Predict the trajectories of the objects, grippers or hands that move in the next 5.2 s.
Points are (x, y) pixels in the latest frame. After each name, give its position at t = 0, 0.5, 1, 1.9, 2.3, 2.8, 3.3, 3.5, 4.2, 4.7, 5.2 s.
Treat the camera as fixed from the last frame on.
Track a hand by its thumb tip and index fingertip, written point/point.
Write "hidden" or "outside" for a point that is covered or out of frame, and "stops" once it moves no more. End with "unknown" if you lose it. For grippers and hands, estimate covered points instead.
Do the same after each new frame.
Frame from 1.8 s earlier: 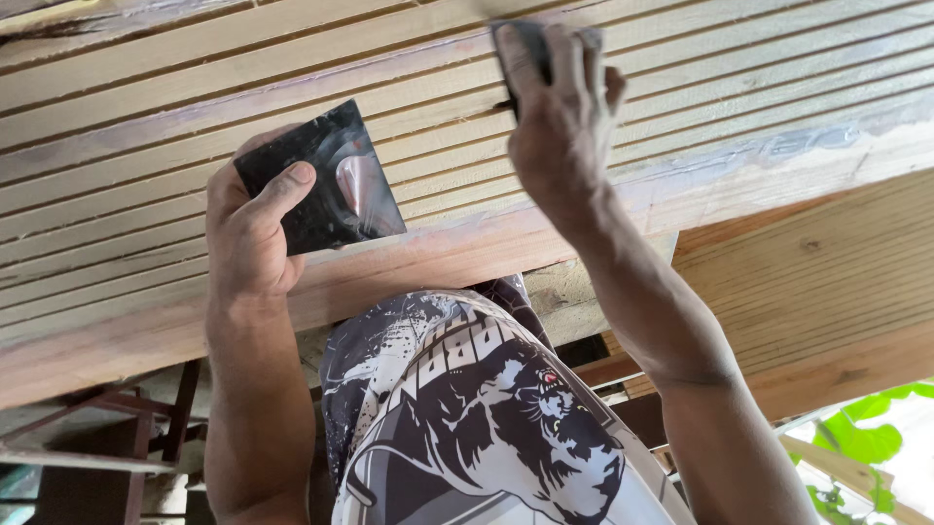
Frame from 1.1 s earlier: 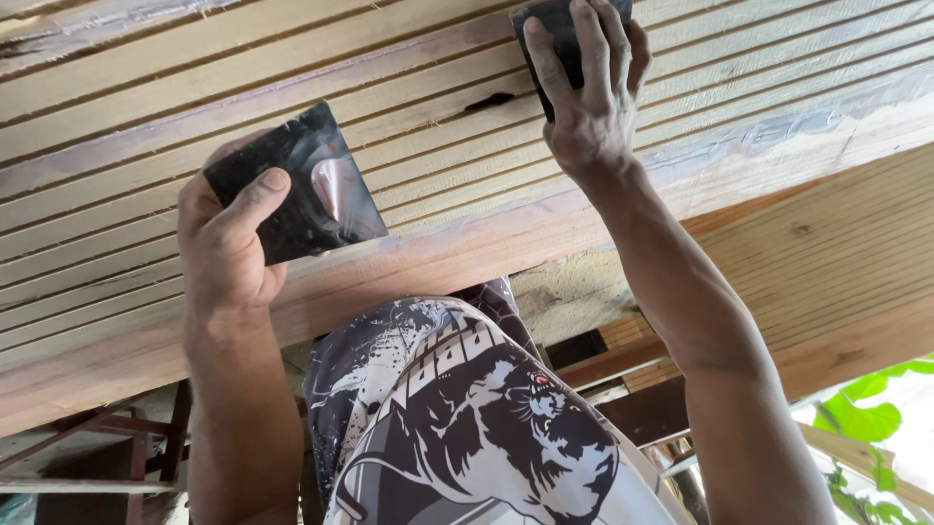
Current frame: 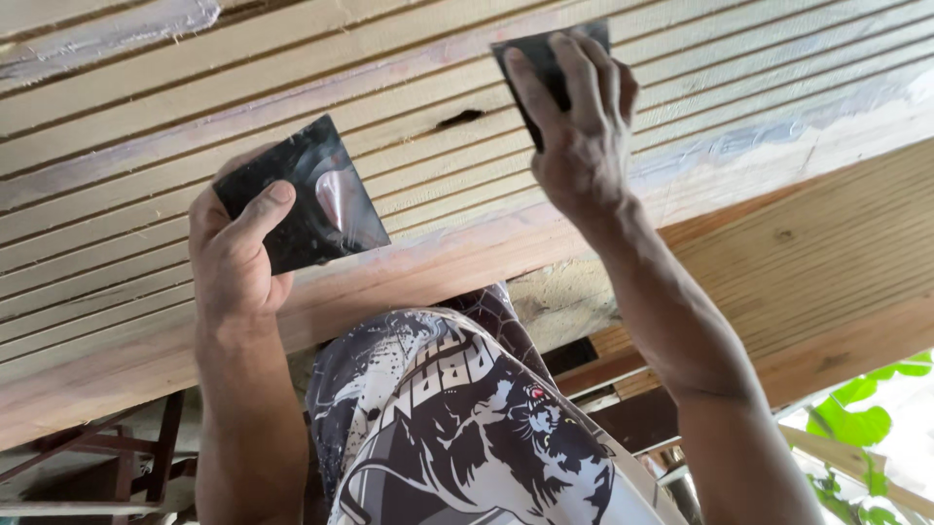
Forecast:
black square putty scraper: (304, 195) (318, 190) (336, 187) (331, 190) (343, 189) (347, 191) (372, 190) (368, 189) (368, 194) (428, 183) (442, 141)
black square putty scraper: (555, 80) (553, 59) (532, 63) (584, 64) (516, 83) (570, 64) (520, 90) (588, 56) (613, 49) (575, 135) (535, 231)
left hand: (286, 183)/(284, 151) (295, 183)/(296, 148) (316, 181)/(317, 148) (308, 181)/(308, 147) (321, 180)/(321, 148) (325, 184)/(326, 151) (350, 178)/(352, 146) (349, 180)/(351, 144) (346, 184)/(348, 152) (418, 158)/(431, 134) (444, 109)/(451, 92)
right hand: (539, 88)/(512, 49) (536, 66)/(511, 35) (508, 68)/(496, 16) (563, 76)/(547, 28) (512, 87)/(482, 55) (564, 75)/(532, 40) (516, 100)/(487, 63) (575, 71)/(553, 32) (596, 61)/(585, 7) (559, 134)/(524, 124) (538, 234)/(494, 238)

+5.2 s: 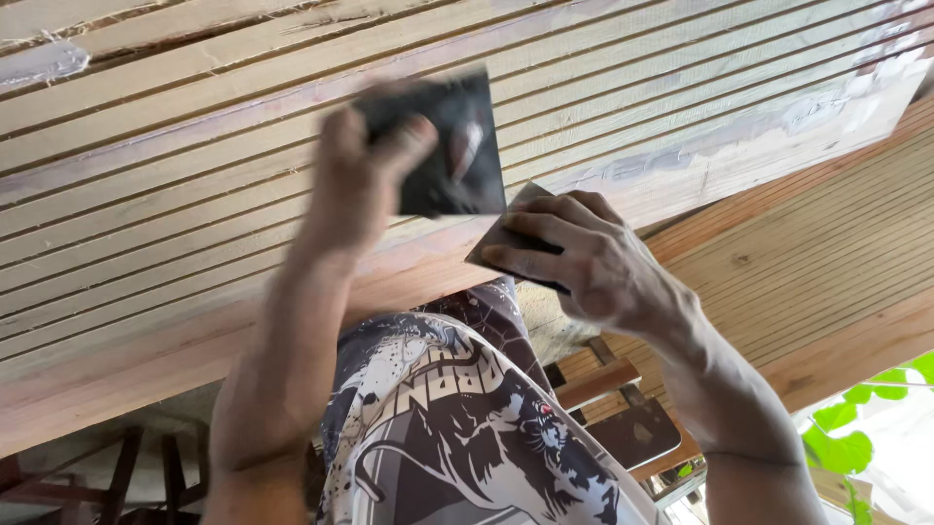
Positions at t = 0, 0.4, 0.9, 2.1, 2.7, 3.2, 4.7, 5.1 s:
black square putty scraper: (433, 147) (365, 195) (365, 186) (370, 187) (376, 188) (368, 203) (363, 218) (369, 210)
black square putty scraper: (525, 238) (585, 64) (557, 69) (579, 53) (586, 31) (583, 54) (561, 49) (538, 39)
left hand: (437, 115)/(443, 98) (348, 180)/(351, 153) (344, 177)/(348, 147) (353, 174)/(355, 149) (359, 173)/(361, 146) (349, 186)/(349, 159) (345, 205)/(346, 175) (352, 202)/(354, 174)
right hand: (528, 241)/(484, 245) (573, 75)/(548, 37) (548, 84)/(518, 47) (572, 63)/(540, 27) (588, 48)/outside (568, 56)/(546, 12) (552, 65)/(526, 23) (534, 55)/(500, 23)

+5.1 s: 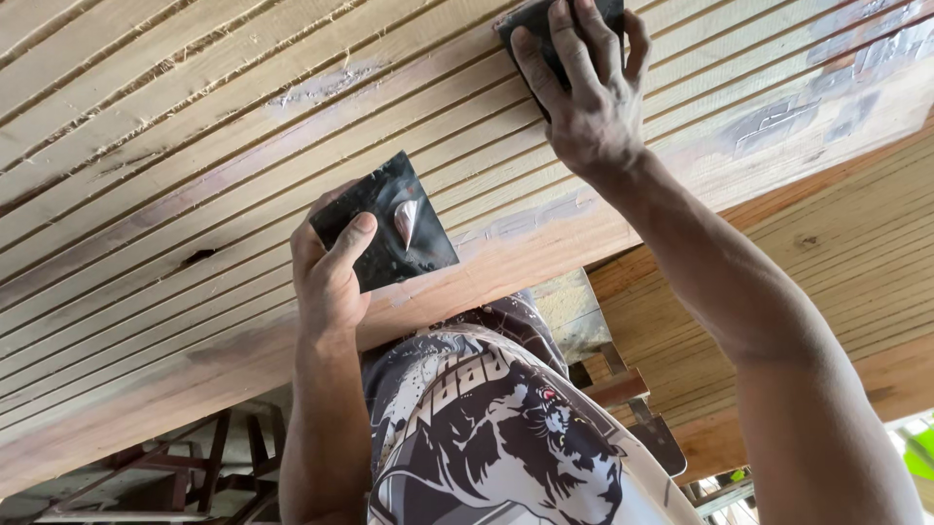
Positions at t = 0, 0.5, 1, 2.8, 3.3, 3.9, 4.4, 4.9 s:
black square putty scraper: (384, 225) (385, 226) (379, 235) (410, 187) (400, 195) (422, 191) (463, 194) (455, 185)
black square putty scraper: (562, 50) (569, 48) (541, 85) hidden hidden (681, 12) (625, 27) (642, 41)
left hand: (366, 217)/(371, 189) (365, 220)/(368, 190) (361, 223)/(366, 198) (389, 183)/(387, 153) (375, 190)/(373, 162) (407, 182)/(408, 156) (449, 182)/(452, 161) (440, 176)/(442, 153)
right hand: (558, 65)/(520, 35) (555, 68)/outside (527, 98)/(496, 68) unknown

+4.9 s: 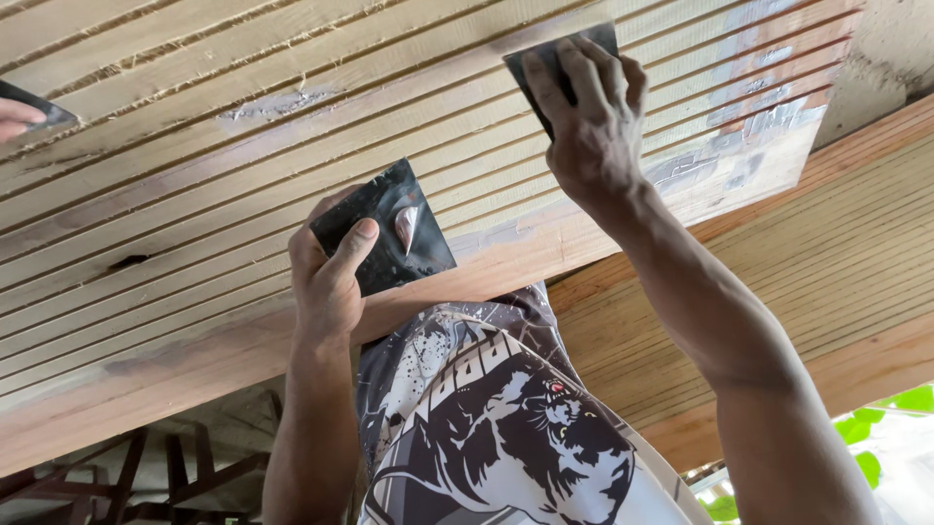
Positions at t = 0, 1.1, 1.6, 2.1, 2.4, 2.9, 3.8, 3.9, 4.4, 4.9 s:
black square putty scraper: (384, 229) (430, 174) (376, 217) (374, 209) (378, 205) (380, 204) (396, 201) (396, 199) (404, 204) (407, 206)
black square putty scraper: (565, 80) (550, 234) (511, 123) (530, 106) (535, 104) (576, 93) (588, 82) (583, 76) (587, 98) (587, 80)
left hand: (367, 223)/(370, 195) (406, 162)/(407, 136) (351, 204)/(354, 178) (352, 195)/(361, 175) (355, 195)/(363, 172) (360, 191)/(367, 167) (377, 188)/(382, 163) (378, 187)/(384, 162) (389, 192)/(394, 169) (392, 191)/(396, 166)
right hand: (558, 81)/(536, 44) (551, 237)/(513, 238) (504, 138)/(472, 110) (524, 118)/(489, 92) (523, 121)/(485, 91) (563, 100)/(536, 76) (585, 98)/(552, 66) (583, 89)/(545, 59) (578, 110)/(551, 84) (587, 90)/(550, 61)

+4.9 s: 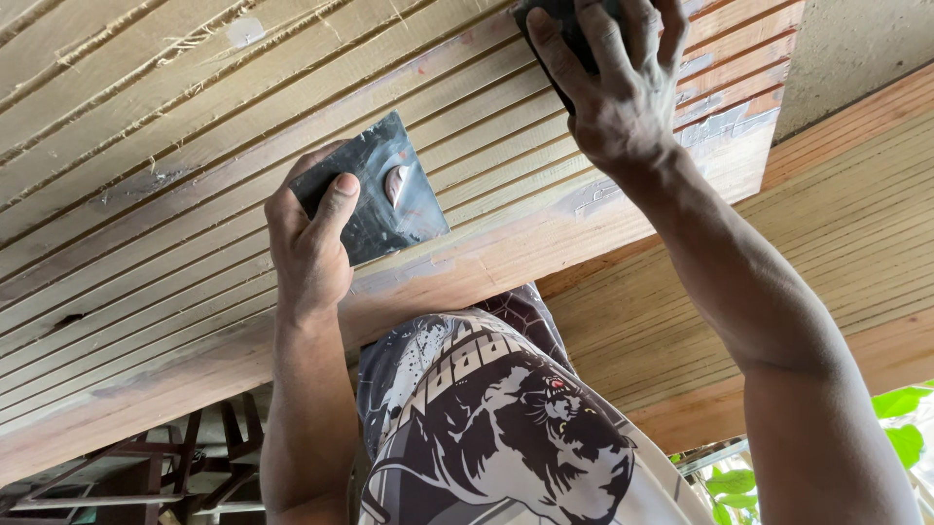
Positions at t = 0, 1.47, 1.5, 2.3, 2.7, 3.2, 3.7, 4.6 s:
black square putty scraper: (371, 190) (408, 198) (414, 202) (269, 387) (185, 342) (221, 448) (308, 353) (261, 303)
black square putty scraper: (581, 35) (580, 177) (577, 199) (332, 384) (295, 439) (296, 512) (314, 470) (444, 119)
left hand: (346, 173)/(360, 146) (364, 191)/(384, 148) (368, 194)/(392, 149) (219, 394)/(283, 333) (149, 356)/(189, 318) (175, 459)/(197, 386) (266, 355)/(293, 300) (240, 306)/(233, 272)
right hand: (584, 47)/(535, 14) (571, 217)/(613, 115) (565, 231)/(609, 146) (351, 385)/(287, 394) (320, 432)/(255, 445) (303, 469)/(234, 499) (360, 471)/(279, 494) (463, 156)/(391, 105)

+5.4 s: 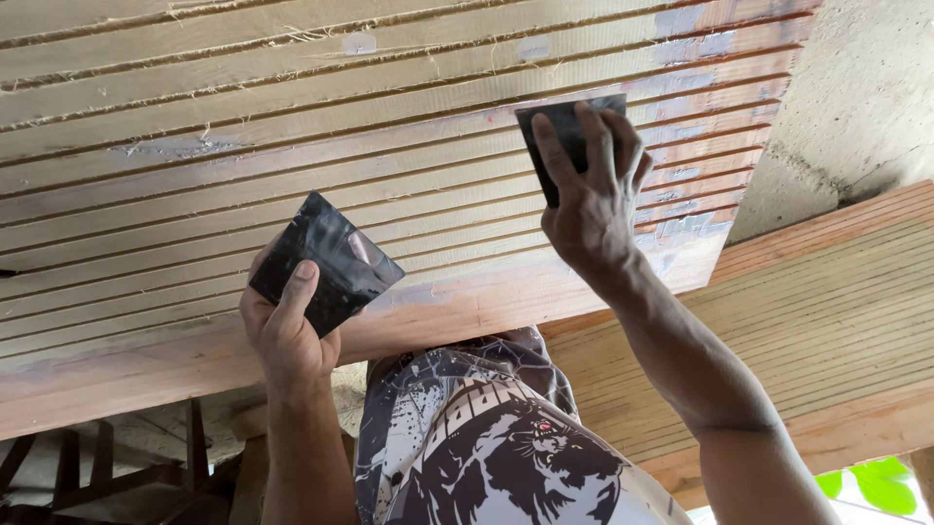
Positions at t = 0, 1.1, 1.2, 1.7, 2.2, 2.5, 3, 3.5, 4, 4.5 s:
black square putty scraper: (327, 265) (346, 251) (351, 247) (353, 251) (366, 238) (352, 250) (329, 263) (325, 267) (322, 267) (315, 266)
black square putty scraper: (572, 146) (601, 139) (605, 136) (620, 137) (595, 147) (561, 147) (525, 131) (524, 123) (530, 114) (577, 118)
left hand: (308, 266)/(300, 235) (330, 247)/(322, 217) (334, 248)/(327, 217) (339, 248)/(327, 219) (349, 242)/(339, 210) (333, 253)/(323, 222) (313, 268)/(298, 240) (311, 271)/(298, 245) (305, 275)/(294, 248) (302, 275)/(287, 248)
right hand: (565, 172)/(537, 126) (589, 161)/(573, 116) (590, 157)/(573, 115) (606, 152)/(589, 113) (577, 164)/(561, 118) (552, 171)/(525, 123) (529, 159)/(493, 114) (523, 153)/(486, 102) (518, 144)/(488, 101) (574, 132)/(542, 84)

